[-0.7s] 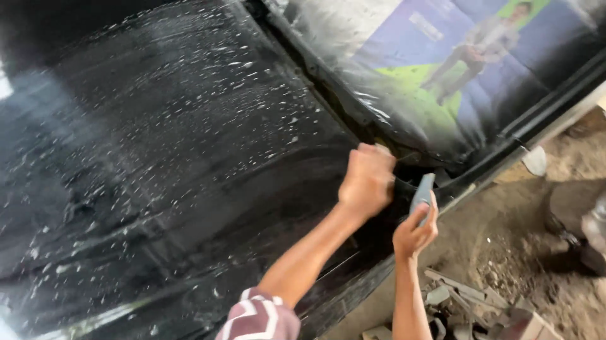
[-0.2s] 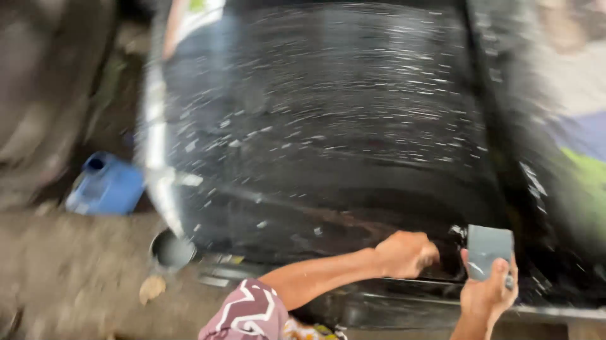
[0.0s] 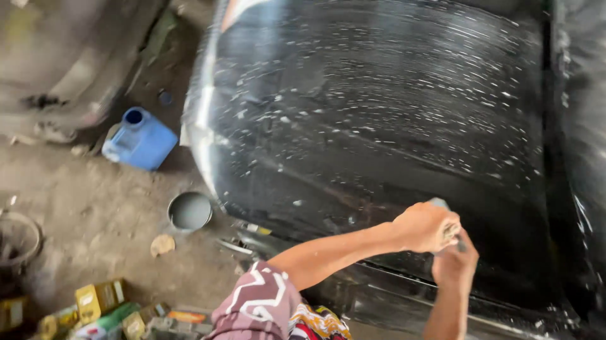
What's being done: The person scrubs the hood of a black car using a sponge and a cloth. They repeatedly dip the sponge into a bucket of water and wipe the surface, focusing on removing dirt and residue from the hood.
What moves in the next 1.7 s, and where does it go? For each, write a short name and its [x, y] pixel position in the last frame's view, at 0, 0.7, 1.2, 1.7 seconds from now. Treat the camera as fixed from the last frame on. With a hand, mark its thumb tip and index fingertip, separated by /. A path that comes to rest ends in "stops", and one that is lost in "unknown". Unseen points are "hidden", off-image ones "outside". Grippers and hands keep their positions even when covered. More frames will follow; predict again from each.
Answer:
flat gray sanding sponge: [443, 210] [410, 216] hidden hidden
small wadded beige cloth: [449, 229] [370, 207] [252, 181] [193, 194]
left hand: [453, 244]/[449, 236] [372, 219]/[366, 206] [258, 179]/[252, 170] [201, 191]/[192, 184]
right hand: [455, 232]/[456, 222] [415, 229]/[416, 222] [302, 228]/[318, 211] [243, 223]/[255, 198]

